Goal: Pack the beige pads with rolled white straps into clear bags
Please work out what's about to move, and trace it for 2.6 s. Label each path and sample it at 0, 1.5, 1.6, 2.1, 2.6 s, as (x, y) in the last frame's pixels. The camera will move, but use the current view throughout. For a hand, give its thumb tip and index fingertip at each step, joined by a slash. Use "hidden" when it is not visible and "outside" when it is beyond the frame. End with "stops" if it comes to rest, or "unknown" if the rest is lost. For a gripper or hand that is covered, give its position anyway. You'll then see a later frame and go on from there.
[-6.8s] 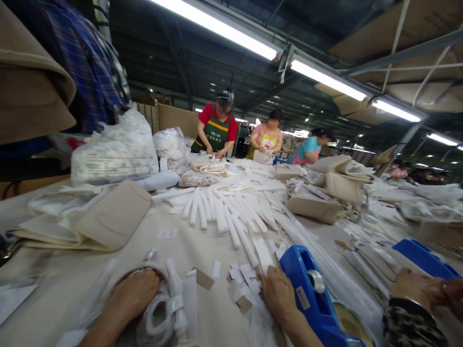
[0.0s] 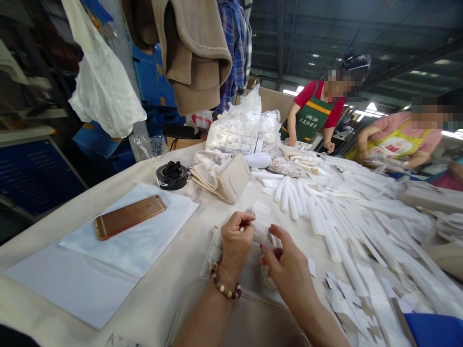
beige handbag with white-wrapped handles and rolled strap: (247, 307) (242, 313) (252, 316) (245, 334) (245, 334)
short white foam wrapping strip: (260, 233) (248, 272) (247, 276) (254, 276) (254, 279)
left hand: (248, 228)/(252, 221) (228, 210)/(229, 207) (230, 210)/(231, 207) (244, 250)/(249, 257) (249, 267)/(255, 257)
right hand: (264, 245)/(267, 229) (255, 335)/(235, 326) (253, 332)/(234, 324) (259, 316)/(256, 306) (259, 326)/(256, 323)

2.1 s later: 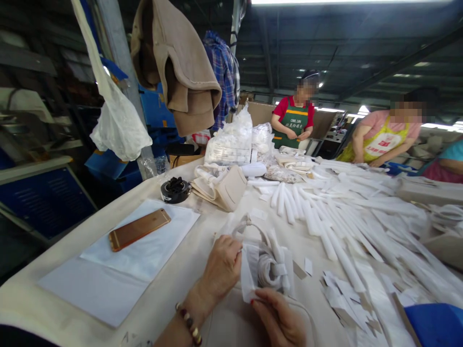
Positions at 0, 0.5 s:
left hand: (239, 250)/(244, 255) (246, 267)/(252, 257)
right hand: (254, 306)/(252, 299) (255, 314)/(251, 310)

